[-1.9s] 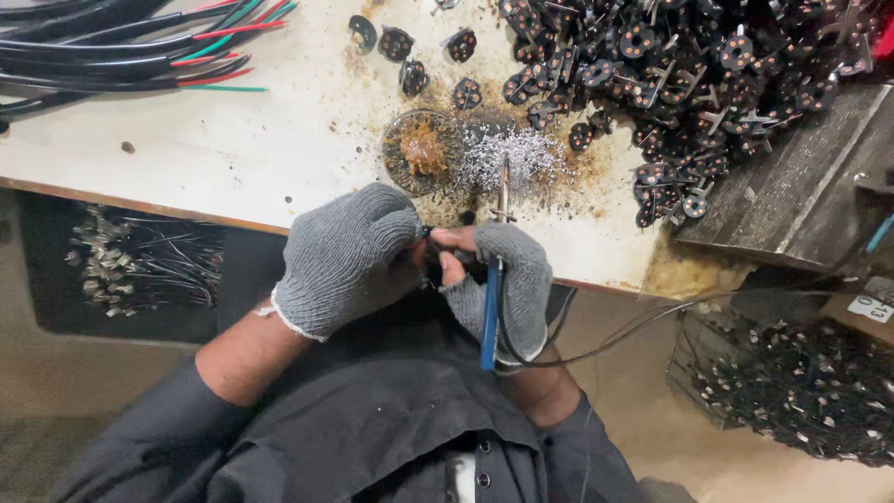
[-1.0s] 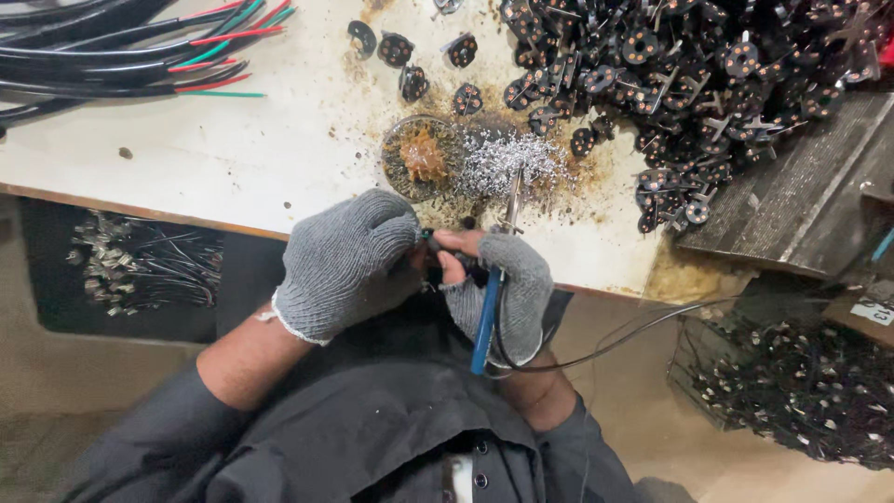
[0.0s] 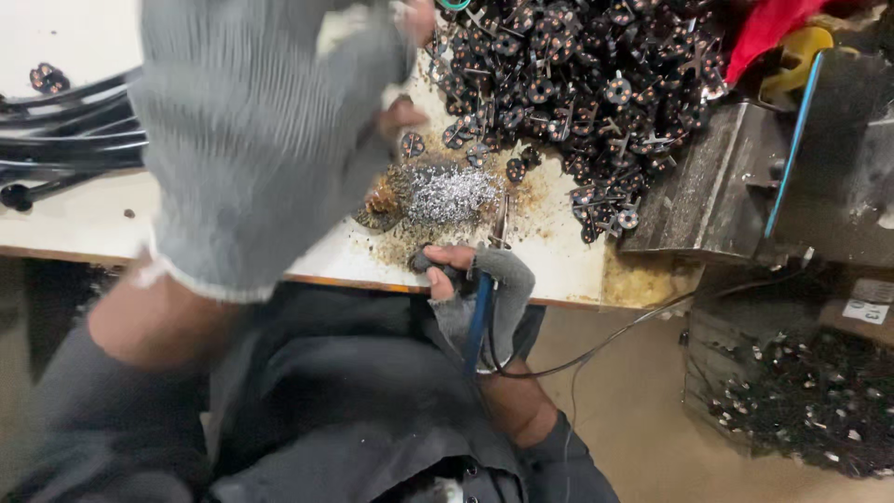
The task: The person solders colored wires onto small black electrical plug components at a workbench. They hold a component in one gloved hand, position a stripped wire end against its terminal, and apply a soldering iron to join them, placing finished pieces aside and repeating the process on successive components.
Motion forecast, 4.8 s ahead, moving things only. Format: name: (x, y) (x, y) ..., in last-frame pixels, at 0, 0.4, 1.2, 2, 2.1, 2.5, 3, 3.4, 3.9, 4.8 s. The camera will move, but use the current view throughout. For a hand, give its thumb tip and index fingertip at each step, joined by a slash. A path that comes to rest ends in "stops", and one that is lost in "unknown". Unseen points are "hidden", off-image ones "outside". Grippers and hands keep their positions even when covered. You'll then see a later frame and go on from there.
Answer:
blue-handled soldering iron: (487, 279) (530, 185) (475, 288) (498, 289) (478, 295) (439, 323) (439, 326) (439, 328) (432, 316) (473, 314)
black cable with colored wires: (436, 7) (332, 11) (332, 11) hidden hidden hidden hidden hidden hidden hidden
round black plug component: hidden hidden (403, 292) (383, 281) (385, 271) (384, 256) (388, 254) (392, 258) (388, 256) (396, 257)
left hand: (404, 162)/(393, 116) (392, 309)/(375, 300) (395, 309)/(392, 285) (382, 294)/(381, 279) (384, 290)/(385, 272) (378, 265)/(376, 249) (373, 274)/(389, 247) (386, 268)/(390, 253) (388, 265)/(387, 247) (392, 272)/(381, 263)
right hand: (435, 271)/(461, 255) (487, 177)/(509, 153) (416, 305)/(446, 281) (445, 266)/(454, 245) (432, 296)/(438, 273) (415, 324)/(409, 309) (417, 332)/(406, 318) (410, 326)/(419, 321) (420, 315)/(391, 316) (450, 311)/(453, 295)

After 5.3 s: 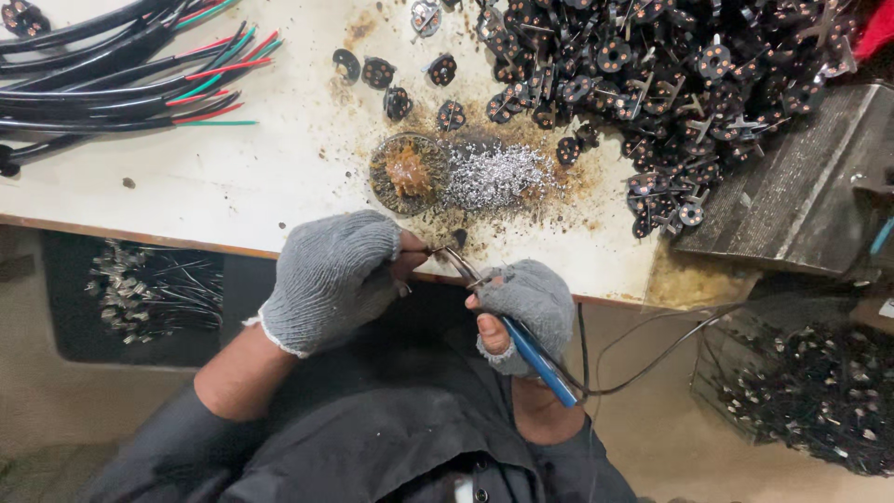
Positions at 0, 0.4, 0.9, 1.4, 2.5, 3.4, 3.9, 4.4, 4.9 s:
blue-handled soldering iron: (506, 321) (497, 326) (506, 315) (511, 275) (492, 267) (513, 287) (541, 285) (532, 300) (536, 301)
black cable with colored wires: (84, 126) (84, 126) (84, 126) (84, 126) (160, 97) (373, 274) (420, 277) (421, 268) (422, 290)
round black plug component: (425, 250) (423, 247) (392, 252) (435, 242) stops
left hand: (416, 266)/(412, 251) (417, 253)/(409, 242) (392, 256)/(385, 238) (412, 286)/(425, 259) (135, 138)/(119, 151) (378, 289)/(367, 269) (424, 289)/(413, 273) (417, 288)/(423, 282) (432, 305)/(423, 285)
right hand: (475, 317)/(478, 303) (464, 316)/(472, 304) (461, 300)/(466, 288) (446, 257)/(490, 247) (436, 248)/(466, 245) (433, 288)/(491, 258) (455, 277)/(499, 267) (474, 282)/(480, 279) (453, 290)/(496, 280)

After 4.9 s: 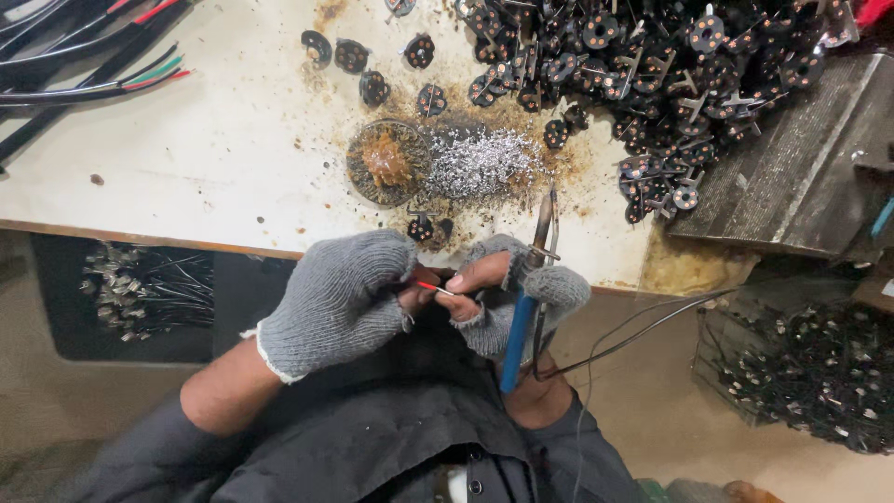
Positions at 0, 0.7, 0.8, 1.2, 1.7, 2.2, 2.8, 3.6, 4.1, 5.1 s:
blue-handled soldering iron: (528, 291) (522, 285) (517, 284) (510, 278) (481, 256) (469, 272) (481, 313) (466, 329) (475, 325) (473, 328)
black cable with colored wires: (411, 282) (401, 280) (398, 280) (299, 261) (302, 158) (335, 255) (386, 257) stops
left hand: (421, 298)/(411, 277) (414, 298)/(401, 279) (415, 293)/(393, 277) (355, 233)/(326, 242) (349, 175)/(326, 173) (375, 258)/(357, 252) (401, 268)/(383, 246) (400, 271)/(385, 249) stops
right hand: (443, 282)/(487, 271) (446, 282)/(513, 265) (442, 278)/(491, 268) (439, 252)/(464, 249) (416, 242)/(456, 230) (404, 264)/(440, 240) (439, 316)/(453, 276) (441, 325)/(435, 309) (445, 312)/(445, 291) (453, 319)/(449, 298)

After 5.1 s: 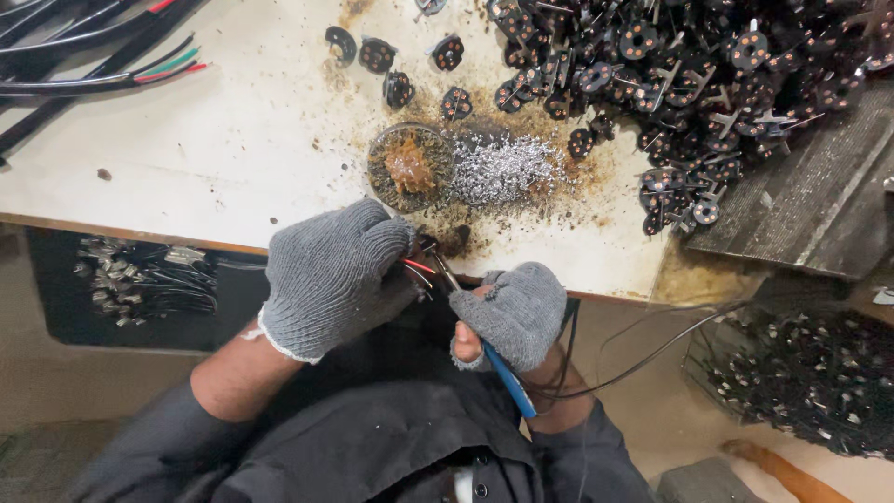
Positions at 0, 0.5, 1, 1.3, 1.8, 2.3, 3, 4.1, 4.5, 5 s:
blue-handled soldering iron: (482, 333) (494, 326) (503, 274) (502, 272) (529, 298) (527, 301) (565, 264) (538, 270) (535, 270) (514, 297)
black cable with colored wires: (405, 261) (406, 260) (409, 260) (408, 275) (422, 267) (424, 268) (304, 147) (322, 147) (325, 140) (366, 291)
round black plug component: (425, 243) (425, 243) (427, 243) (429, 250) (447, 237) (446, 242) (329, 98) (352, 107) (347, 100) (412, 259)
left hand: (416, 278)/(399, 253) (412, 277)/(399, 253) (413, 276)/(405, 247) (415, 294)/(408, 260) (424, 296)/(418, 277) (424, 301)/(427, 278) (363, 177)/(328, 188) (364, 171)/(344, 171) (361, 162)/(343, 160) (397, 323)/(381, 313)
right hand: (461, 323)/(458, 302) (461, 304)/(473, 285) (448, 261)/(464, 250) (443, 259)/(450, 244) (446, 286)/(466, 274) (449, 294)/(484, 280) (486, 244)/(560, 235) (474, 250)/(537, 245) (471, 245)/(517, 237) (437, 280)/(465, 252)

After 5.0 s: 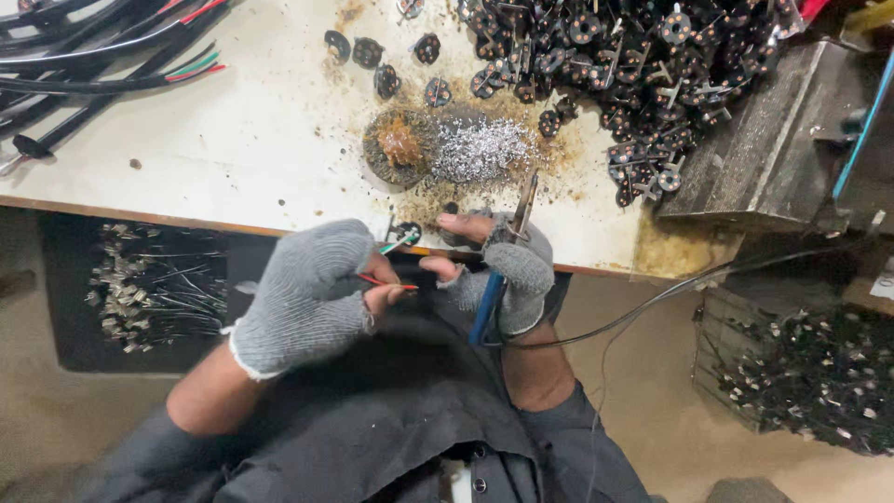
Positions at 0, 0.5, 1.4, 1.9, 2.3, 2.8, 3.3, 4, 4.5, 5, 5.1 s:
blue-handled soldering iron: (501, 265) (469, 269) (467, 254) (474, 298) (470, 301) (471, 302) (479, 302) stops
black cable with colored wires: (366, 265) (417, 268) (404, 226) stops
round black plug component: (407, 233) (429, 272) (416, 230) stops
left hand: (396, 295)/(380, 285) (413, 304)/(395, 287) (402, 255)/(387, 238) (407, 242)/(388, 237) (403, 260)/(389, 238) (409, 245)/(391, 236) stops
right hand: (430, 256)/(454, 227) (424, 263)/(431, 244) (418, 246)/(430, 228) (438, 300)/(448, 267) (445, 288)/(446, 270) (445, 287)/(445, 269) (453, 288)/(452, 267) (450, 292)/(448, 277) (452, 293)/(447, 276) (453, 296)/(452, 273) (450, 293)/(455, 270)

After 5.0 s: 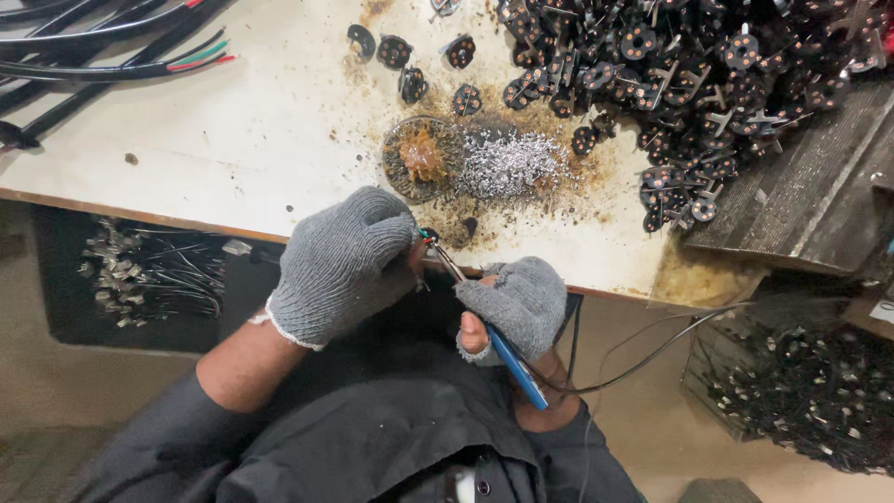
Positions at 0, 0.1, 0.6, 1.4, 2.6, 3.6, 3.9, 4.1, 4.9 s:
blue-handled soldering iron: (487, 324) (493, 323) (512, 266) (499, 265) (547, 180) (571, 267) (636, 165) (643, 168) (534, 260)
black cable with colored wires: (418, 236) (417, 238) (418, 240) (339, 264) outside stops
round black plug component: (584, 140) (584, 140) (584, 140) (584, 140) (584, 140) (584, 140) (584, 140) (584, 138) (447, 237)
left hand: (419, 256)/(405, 245) (419, 257)/(404, 245) (417, 256)/(403, 246) (318, 286)/(306, 254) (425, 281)/(423, 244) (428, 252)/(423, 246) (426, 278)/(439, 244) (421, 272)/(442, 245) (190, 39)/(192, 11)
right hand: (463, 311)/(463, 287) (461, 309)/(467, 285) (472, 255)/(495, 232) (450, 248)/(490, 234) (513, 161)/(525, 152) (507, 243)/(572, 234) (564, 153)/(653, 127) (572, 140)/(655, 118) (464, 245)/(524, 236)

